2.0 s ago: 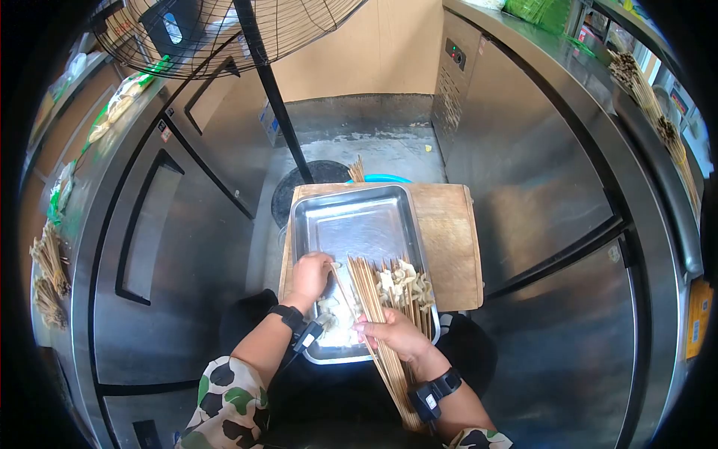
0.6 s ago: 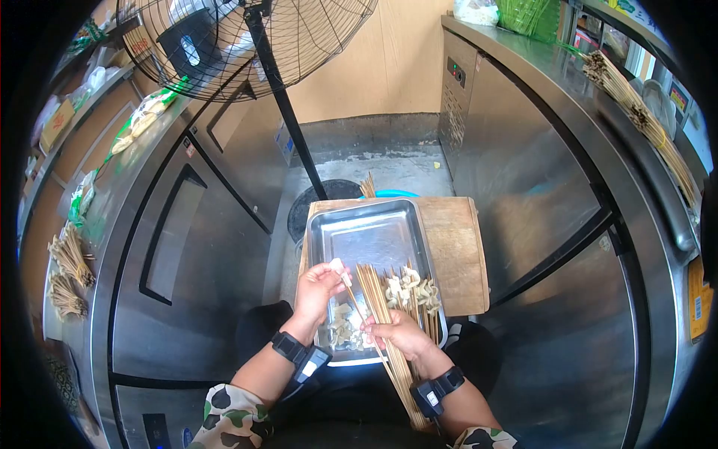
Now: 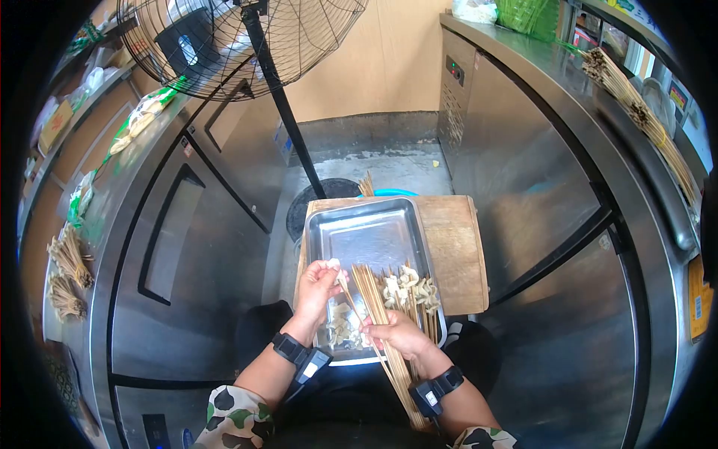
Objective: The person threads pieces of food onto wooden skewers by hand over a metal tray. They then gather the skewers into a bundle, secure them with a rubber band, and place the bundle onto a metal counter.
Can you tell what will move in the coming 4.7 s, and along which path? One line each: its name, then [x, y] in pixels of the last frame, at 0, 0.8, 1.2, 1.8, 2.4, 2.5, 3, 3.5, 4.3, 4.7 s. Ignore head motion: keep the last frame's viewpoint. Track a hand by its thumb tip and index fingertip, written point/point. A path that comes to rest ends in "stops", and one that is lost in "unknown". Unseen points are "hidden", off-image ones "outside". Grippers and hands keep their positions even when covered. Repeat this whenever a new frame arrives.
single wooden skewer: [366, 330] [364, 334] [368, 333] [364, 336] [373, 343] [376, 344] [380, 328] hidden hidden hidden
pale food piece: [338, 271] [340, 288] [353, 304] [344, 298] [354, 304] [356, 304] [371, 297] hidden hidden hidden
left hand: [335, 266]/[339, 266] [335, 278]/[340, 276] [346, 293]/[351, 291] [336, 288]/[341, 283] [347, 295]/[354, 292] [346, 292]/[354, 288] [365, 289]/[367, 282] [349, 284]/[355, 284] [345, 291]/[337, 269] [337, 296]/[337, 285]
right hand: [364, 328]/[364, 327] [362, 330]/[363, 330] [362, 331]/[363, 330] [362, 331]/[363, 330] [363, 327]/[365, 325] [364, 328]/[365, 325] [375, 321]/[374, 316] [363, 327]/[362, 327] [367, 325]/[364, 323] [367, 326]/[368, 324]

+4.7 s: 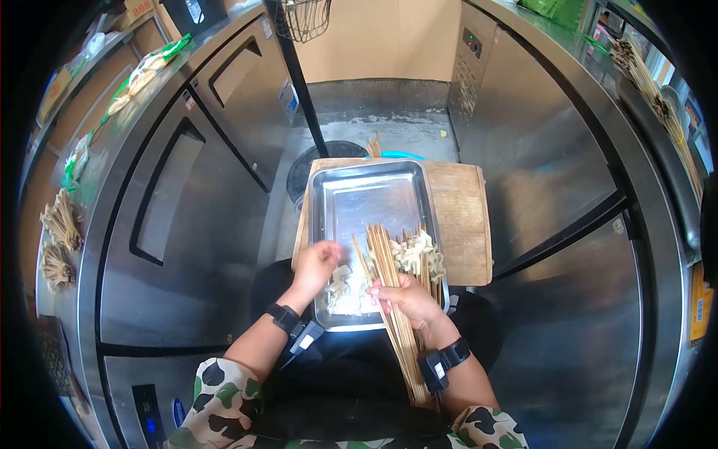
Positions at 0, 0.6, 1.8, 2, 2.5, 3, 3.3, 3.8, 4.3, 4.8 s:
pale food piece: hidden [341, 248] [343, 239] [350, 242] [357, 262] [371, 258] hidden hidden hidden hidden
left hand: [339, 257]/[341, 246] [340, 245]/[344, 245] [342, 233]/[349, 230] [344, 233]/[353, 231] [354, 256]/[358, 255] [372, 252]/[370, 249] [355, 244]/[361, 245] [348, 250]/[350, 246] [348, 256]/[346, 234] [339, 281]/[338, 279]

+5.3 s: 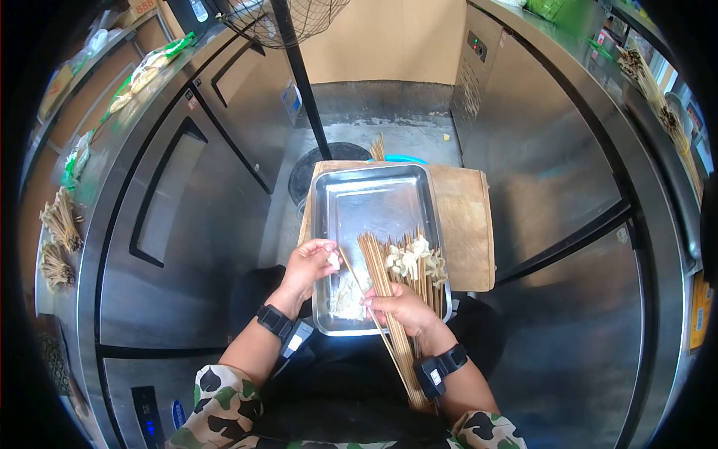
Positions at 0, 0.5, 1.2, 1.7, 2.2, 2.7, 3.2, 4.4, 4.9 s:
pale food piece: [333, 259] [334, 242] [338, 241] [341, 245] [346, 248] [348, 257] [353, 264] stops
pale food piece: hidden hidden hidden hidden hidden hidden hidden [346, 277] [337, 252]
left hand: [332, 246]/[335, 245] [333, 241]/[336, 233] [340, 243]/[342, 234] [342, 245]/[343, 238] [343, 244]/[349, 236] [341, 248]/[346, 246] [344, 271]/[341, 266] [342, 278]/[345, 272] [330, 250]/[337, 247]

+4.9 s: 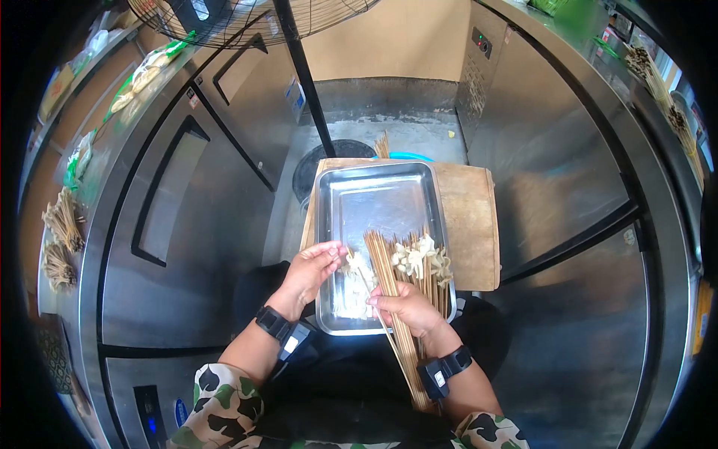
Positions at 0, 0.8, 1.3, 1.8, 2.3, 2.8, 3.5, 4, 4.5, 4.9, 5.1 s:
pale food piece: [356, 262] [353, 262] [354, 262] [356, 262] [355, 264] [356, 265] [358, 267] [373, 263] [367, 264] stops
pale food piece: [341, 250] [344, 241] [344, 238] [346, 243] [350, 247] [351, 250] [356, 256] [370, 254] [365, 256] stops
pale food piece: hidden hidden hidden hidden hidden hidden hidden hidden [361, 280] [345, 268] [339, 257]
left hand: [333, 249]/[341, 246] [336, 238]/[343, 230] [336, 235]/[342, 226] [343, 241]/[349, 235] [346, 241]/[353, 236] [344, 244]/[346, 238] [352, 251]/[356, 246] [358, 278]/[358, 276] [358, 286]/[359, 280] [340, 266]/[345, 262] [340, 259]/[344, 256]

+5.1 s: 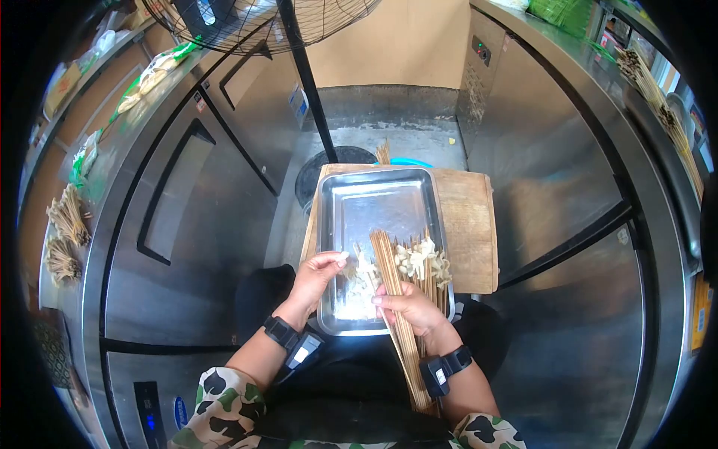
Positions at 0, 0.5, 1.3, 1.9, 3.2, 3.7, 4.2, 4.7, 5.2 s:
pale food piece: [341, 258] [344, 234] [347, 239] [348, 235] [364, 236] [357, 244] [360, 245] [362, 250] [369, 261]
left hand: [342, 260]/[346, 258] [340, 241]/[345, 234] [341, 241]/[345, 235] [345, 235]/[348, 233] [353, 240]/[354, 236] [352, 242]/[352, 232] [351, 236]/[357, 232] [353, 239]/[360, 239] [361, 256]/[365, 255]

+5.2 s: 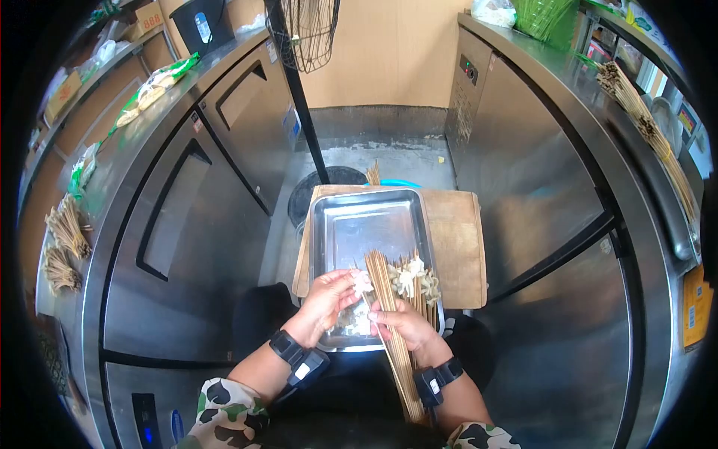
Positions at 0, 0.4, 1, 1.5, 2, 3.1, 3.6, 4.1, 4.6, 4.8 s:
bundle of wooden skewers: [395, 335] [394, 335] [394, 334] [394, 333] [395, 333] [366, 339] [341, 337] [361, 340] [363, 337] [367, 337]
single wooden skewer: [376, 321] [375, 322] [376, 320] [375, 318] [376, 319] [355, 327] [360, 333] hidden hidden hidden
pale food piece: [365, 288] [364, 292] [366, 289] [365, 289] [366, 290] [347, 296] hidden hidden hidden hidden
pale food piece: [361, 280] [360, 285] [363, 281] [363, 281] [364, 282] [346, 287] [377, 289] hidden hidden hidden
left hand: [354, 275]/[357, 274] [346, 274]/[351, 277] [341, 316]/[344, 310] [341, 309]/[343, 304] [354, 326]/[357, 318] [328, 271]/[338, 272] [369, 284]/[372, 275] [340, 274]/[345, 276] [332, 279]/[334, 270] [302, 257]/[301, 251]
right hand: [371, 313]/[371, 312] [371, 312]/[372, 311] [373, 310]/[373, 308] [372, 310]/[373, 308] [374, 311]/[374, 307] [352, 314]/[354, 309] [334, 314]/[335, 325] [344, 318]/[344, 318] [347, 314]/[347, 314] [351, 314]/[350, 315]

